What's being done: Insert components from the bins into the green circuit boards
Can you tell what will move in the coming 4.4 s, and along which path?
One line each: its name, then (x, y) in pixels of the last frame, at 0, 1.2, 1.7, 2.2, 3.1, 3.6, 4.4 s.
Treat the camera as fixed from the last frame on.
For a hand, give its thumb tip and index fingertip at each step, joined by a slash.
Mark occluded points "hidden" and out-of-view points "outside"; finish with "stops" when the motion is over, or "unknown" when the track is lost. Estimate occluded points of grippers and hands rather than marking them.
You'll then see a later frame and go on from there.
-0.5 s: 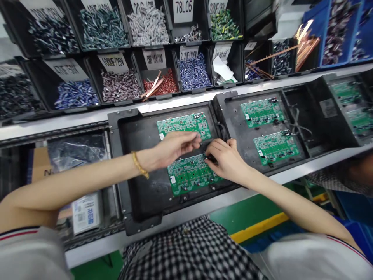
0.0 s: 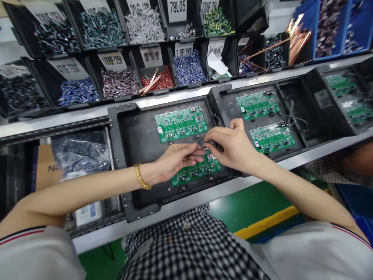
bunch of black capacitors: hidden hidden (59, 40) (95, 71) (167, 132) (173, 132) (158, 142)
left hand: (197, 146)/(202, 150) (146, 77)/(159, 102) (57, 21)/(59, 32) (56, 10)/(69, 11) (176, 121)/(184, 129) (175, 125)/(179, 125) (162, 137)/(164, 135)
right hand: (209, 142)/(206, 145) (198, 112)/(197, 116) (197, 104)/(198, 108) (195, 104)/(197, 108) (190, 113)/(190, 116) (198, 108)/(200, 110) (163, 131)/(165, 133)

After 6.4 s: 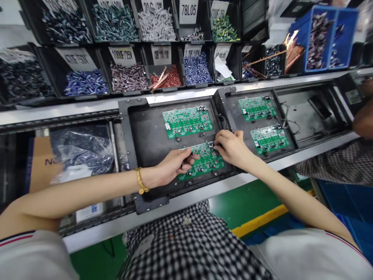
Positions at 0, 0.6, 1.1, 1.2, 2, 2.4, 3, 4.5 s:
black tray with two green circuit boards: (177, 148) (177, 148) (177, 148) (177, 148) (228, 138) (256, 127) stops
black tray with two green circuit boards: hidden outside outside outside (129, 164) (173, 148) stops
bunch of black capacitors: (186, 161) hidden hidden hidden hidden hidden (178, 121) (160, 141)
right hand: (216, 146)/(215, 146) (183, 168)/(179, 172) (182, 170)/(180, 174) (181, 173)/(179, 172) (179, 146)/(180, 146) (213, 132)/(212, 135) (186, 110)/(184, 115) (166, 130)/(168, 132)

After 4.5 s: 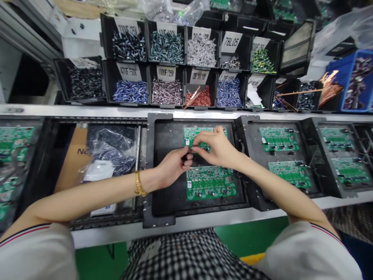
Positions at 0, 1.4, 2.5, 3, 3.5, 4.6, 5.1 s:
bunch of black capacitors: (186, 156) (208, 178) (211, 180) hidden hidden hidden hidden
bunch of brown capacitors: hidden hidden hidden hidden hidden (214, 171) (211, 184)
left hand: (190, 150)/(195, 153) (217, 168)/(220, 178) (220, 165)/(216, 183) unknown
right hand: (194, 148)/(195, 149) (235, 171)/(233, 171) (222, 175)/(221, 174) (197, 191)/(196, 192) (194, 189)/(193, 190) (221, 166)/(217, 169) (234, 169)/(229, 170)

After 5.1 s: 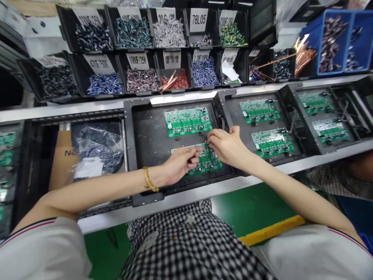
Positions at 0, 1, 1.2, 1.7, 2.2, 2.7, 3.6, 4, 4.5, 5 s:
bunch of brown capacitors: (194, 158) (196, 155) (197, 157) (191, 158) (190, 157) (192, 141) (186, 122) (184, 114) hidden hidden
left hand: (195, 148)/(201, 149) (202, 140)/(200, 158) (206, 139)/(202, 160) (197, 147)/(203, 152) (198, 148)/(202, 153) (196, 133)/(199, 138) (190, 112)/(195, 118) (182, 104)/(184, 108) (206, 72)/(209, 70) (209, 61)/(208, 56)
right hand: (214, 141)/(211, 145) (206, 148)/(207, 146) (203, 153)/(202, 154) (211, 143)/(210, 146) (210, 144)/(210, 147) (201, 131)/(200, 134) (200, 107)/(201, 111) (196, 109)/(195, 112) (201, 107)/(201, 110) (199, 108)/(199, 110)

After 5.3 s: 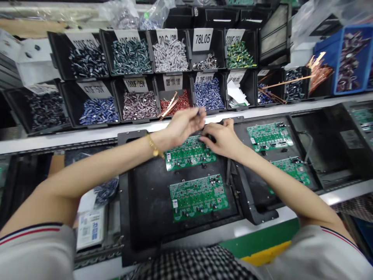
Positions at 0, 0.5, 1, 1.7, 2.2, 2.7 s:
small blue capacitors: (199, 113) (196, 144) (196, 155) hidden hidden hidden
left hand: (198, 108)/(204, 109) (194, 137)/(197, 144) (201, 150)/(205, 152) (170, 106)/(176, 111) unknown
right hand: (203, 136)/(204, 138) (202, 142)/(199, 143) (208, 133)/(207, 136) (214, 156)/(212, 158) (219, 174)/(216, 176) (218, 173)/(216, 175)

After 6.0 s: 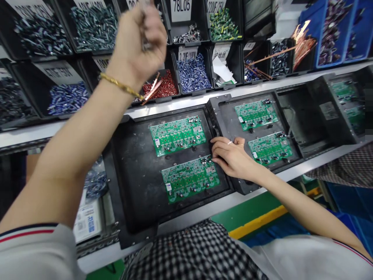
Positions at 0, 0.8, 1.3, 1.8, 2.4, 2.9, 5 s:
bunch of grey resistors: hidden (190, 147) (190, 151) (192, 138) (184, 140) (175, 141) hidden
right hand: (215, 157)/(217, 160) (200, 143)/(202, 138) (198, 142)/(189, 144) (201, 129)/(198, 132) (200, 121)/(200, 122) (202, 122)/(201, 123) (217, 165)/(215, 166)

